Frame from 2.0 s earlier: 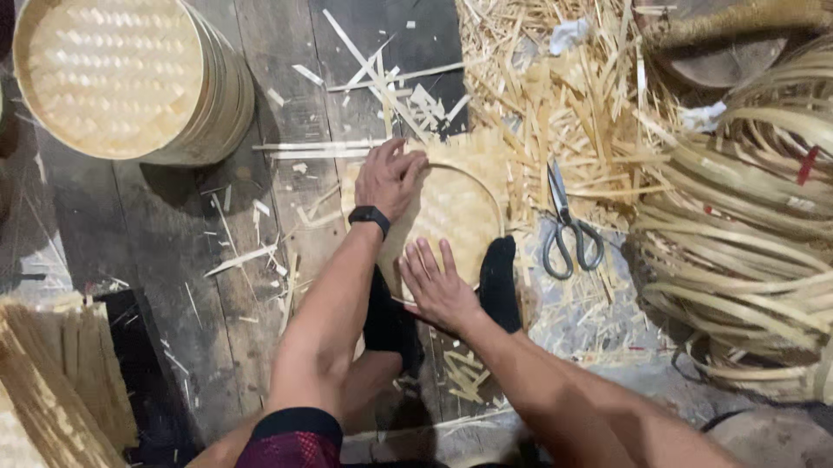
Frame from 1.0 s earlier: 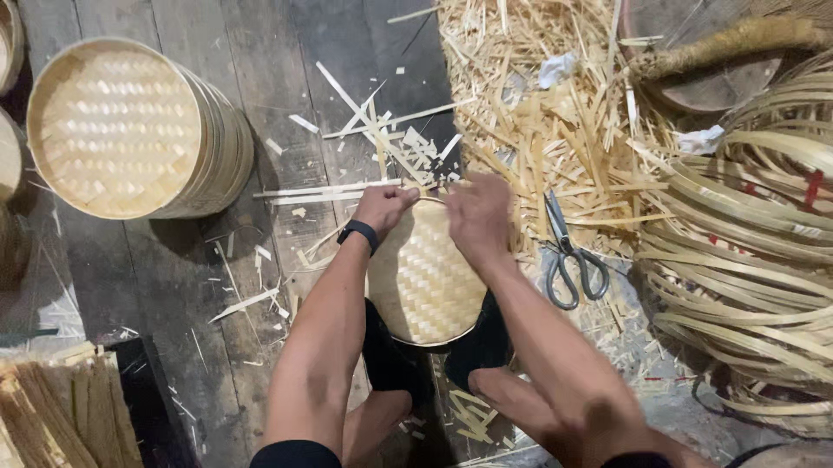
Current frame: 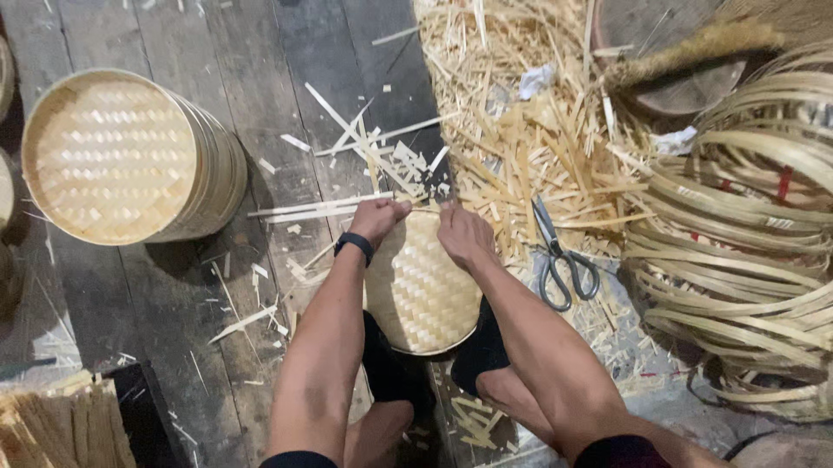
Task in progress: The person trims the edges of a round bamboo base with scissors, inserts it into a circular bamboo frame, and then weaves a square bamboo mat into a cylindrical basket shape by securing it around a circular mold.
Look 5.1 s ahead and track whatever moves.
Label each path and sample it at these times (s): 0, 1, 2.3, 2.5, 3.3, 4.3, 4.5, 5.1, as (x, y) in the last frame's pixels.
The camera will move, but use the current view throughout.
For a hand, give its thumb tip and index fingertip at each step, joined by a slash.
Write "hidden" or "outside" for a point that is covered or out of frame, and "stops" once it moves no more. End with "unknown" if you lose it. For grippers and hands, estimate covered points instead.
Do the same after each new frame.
round woven bamboo tray: (422, 281) (423, 285) (412, 301) (416, 308) (411, 297) (419, 288) (420, 289) (430, 292)
round wooden mold: hidden hidden (412, 296) (417, 303) (412, 296) (419, 288) (420, 289) (430, 292)
metal scissors: (554, 252) (554, 252) (539, 243) (540, 249) (535, 286) (490, 260) (490, 256) (477, 246)
left hand: (410, 207)/(404, 217) (351, 239)/(353, 255) (361, 356)/(365, 334) (431, 304)/(361, 285) (449, 316)/(400, 254) (467, 285)/(410, 246) (468, 289)/(417, 246) (471, 316)/(443, 252)
right hand: (448, 205)/(451, 216) (352, 234)/(375, 228) (547, 291)/(566, 266) (547, 289)/(561, 269) (527, 307)/(548, 308) (506, 284)/(524, 276) (504, 275)/(524, 262) (499, 266)/(521, 255)

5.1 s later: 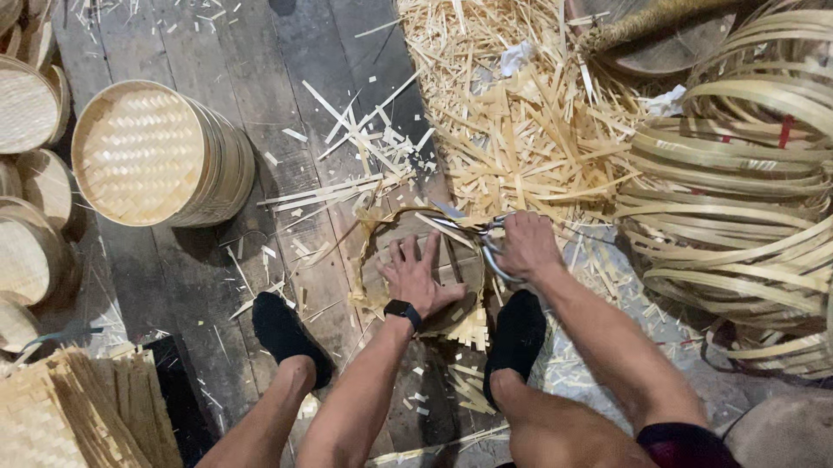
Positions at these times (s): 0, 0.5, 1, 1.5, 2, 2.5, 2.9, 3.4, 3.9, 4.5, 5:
metal scissors: (479, 230) (489, 232) (495, 234) (491, 237) (491, 238) (500, 238) (493, 237) (487, 235) (481, 234) (504, 242) (499, 240)
left hand: (464, 294)/(434, 232) (454, 301)/(439, 238) (451, 295)/(407, 227) (441, 311)/(423, 235) (453, 311)/(416, 237) (455, 295)/(396, 245) (449, 303)/(404, 242) (434, 318)/(419, 246) (424, 315)/(429, 249) (450, 297)/(413, 239) (441, 316)/(430, 249)
right hand: (495, 246)/(518, 234) (513, 247)/(522, 241) (514, 245)/(527, 236) (508, 251)/(520, 236) (505, 254)/(521, 240) (518, 254)/(533, 243) (506, 248)/(520, 236) (511, 241)/(517, 242) (499, 237)/(506, 246) (521, 255)/(527, 241) (513, 254)/(532, 234)

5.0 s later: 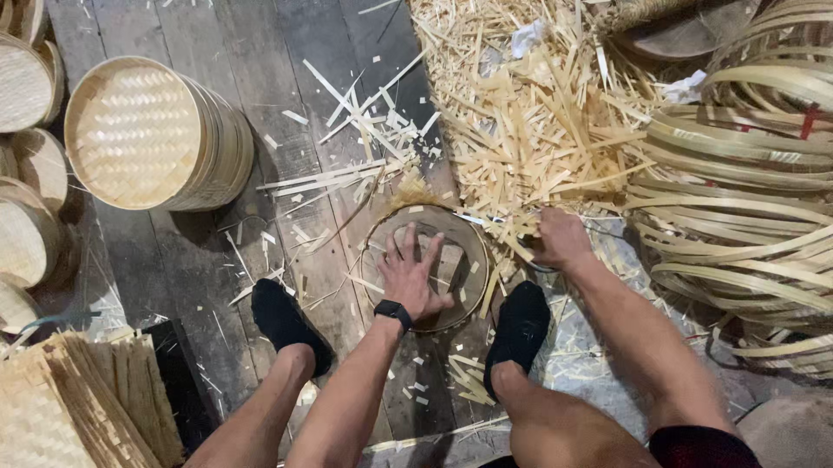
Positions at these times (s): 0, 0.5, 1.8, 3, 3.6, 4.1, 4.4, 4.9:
metal scissors: (510, 229) (498, 226) (466, 220) (566, 203) stops
left hand: (448, 304)/(439, 236) (467, 264)/(411, 221) (454, 299)/(441, 231) (422, 243)/(390, 209) (451, 216)/(440, 206) (388, 215)/(369, 214) (374, 250)/(370, 247) (361, 281)/(355, 287)
right hand: (523, 244)/(544, 223) (520, 245)/(530, 227) (501, 229)/(510, 212) (564, 241)/(595, 215) (478, 267)/(490, 275) (538, 228)/(536, 230) (533, 252)/(561, 237) (479, 277)/(490, 275)

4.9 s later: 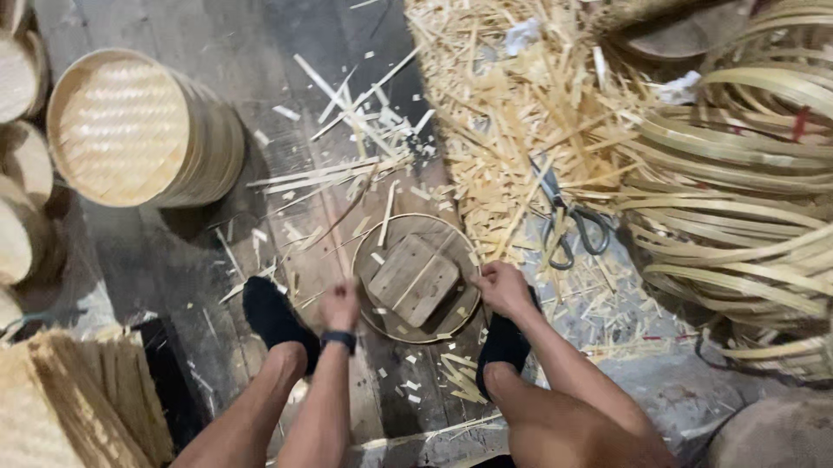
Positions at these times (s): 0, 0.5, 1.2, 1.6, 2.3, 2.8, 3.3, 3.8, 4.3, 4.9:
round woven bamboo tray: (415, 278) (417, 275) (398, 252) (408, 224) (345, 233) (343, 247) (392, 248) (390, 240) (195, 109) (94, 117)
round wooden mold: (415, 278) (417, 274) (399, 250) (429, 224) (469, 259) (428, 243) (400, 250) stops
left hand: (354, 282)/(348, 288) (365, 300)/(364, 302) (387, 303)/(385, 297) (397, 274)/(375, 237) (272, 228)/(286, 230) (256, 224)/(270, 239) (335, 214)/(321, 205) (404, 319)/(415, 291) (208, 199)/(215, 188) (163, 182)/(168, 168)
right hand: (471, 277)/(482, 275) (474, 270)/(478, 272) (455, 272)/(469, 259) (422, 259)/(471, 204) (528, 286)/(480, 254) (488, 262)/(476, 246) (469, 301)/(466, 289) (473, 296)/(469, 285) (475, 292)/(474, 283) (473, 288)/(470, 279)

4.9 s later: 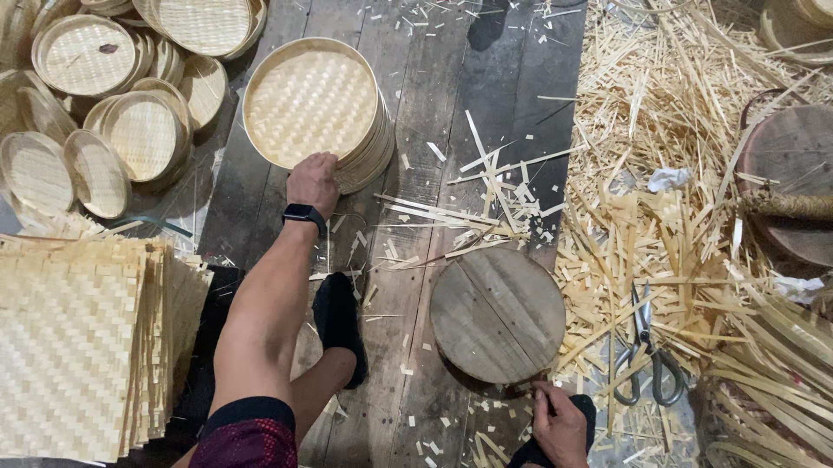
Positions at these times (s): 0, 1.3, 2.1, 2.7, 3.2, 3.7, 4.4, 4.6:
square woven bamboo mat: (55, 351) (1, 398) (22, 399) (393, 249) (505, 337) (504, 330) (504, 327) (513, 334)
left hand: (324, 173)/(334, 163) (341, 391)/(366, 357) (356, 391)/(377, 359) (401, 382)/(429, 356) (444, 328)/(423, 306) (429, 311)/(419, 298) (469, 371)/(499, 349) (472, 363)/(512, 351)
right hand: (539, 394)/(539, 383) (542, 395)/(542, 385) (542, 396)/(541, 384) (558, 385)/(544, 378) (560, 361)/(560, 358) (559, 356)/(565, 351) (612, 395)/(619, 383) (686, 460)/(692, 450)

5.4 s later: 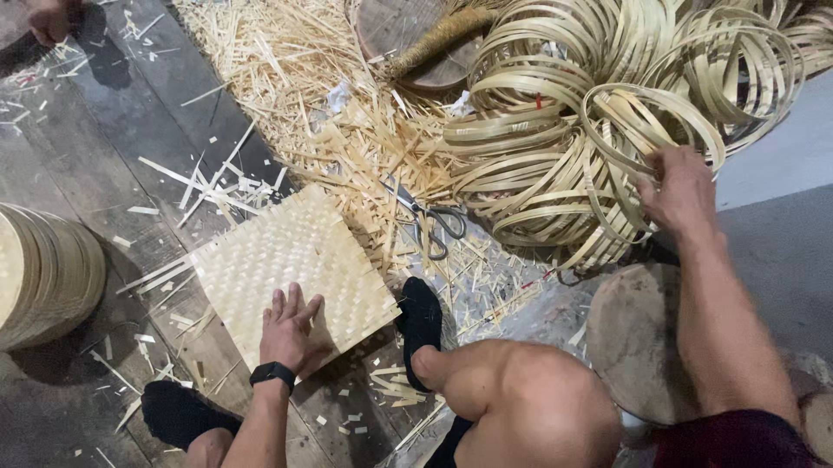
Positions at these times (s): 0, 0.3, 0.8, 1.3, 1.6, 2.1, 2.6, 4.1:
thin bamboo hoop: (651, 137) (658, 135) (353, 222) (384, 316) (389, 349) (389, 334) (296, 287) (293, 269)
left hand: (329, 349)/(319, 297) (334, 347)/(322, 294) (236, 214)/(266, 216) (276, 272)/(304, 298) (243, 270)/(288, 328) (248, 264)/(290, 311) (147, 296)/(180, 307) (217, 312)/(216, 304)
right hand: (641, 183)/(651, 164) (644, 160)/(645, 160) (450, 296)/(425, 286) (296, 300)/(295, 277) (289, 330)/(285, 312) (283, 320)/(294, 294) (352, 184)/(339, 206) (349, 223)/(351, 216)

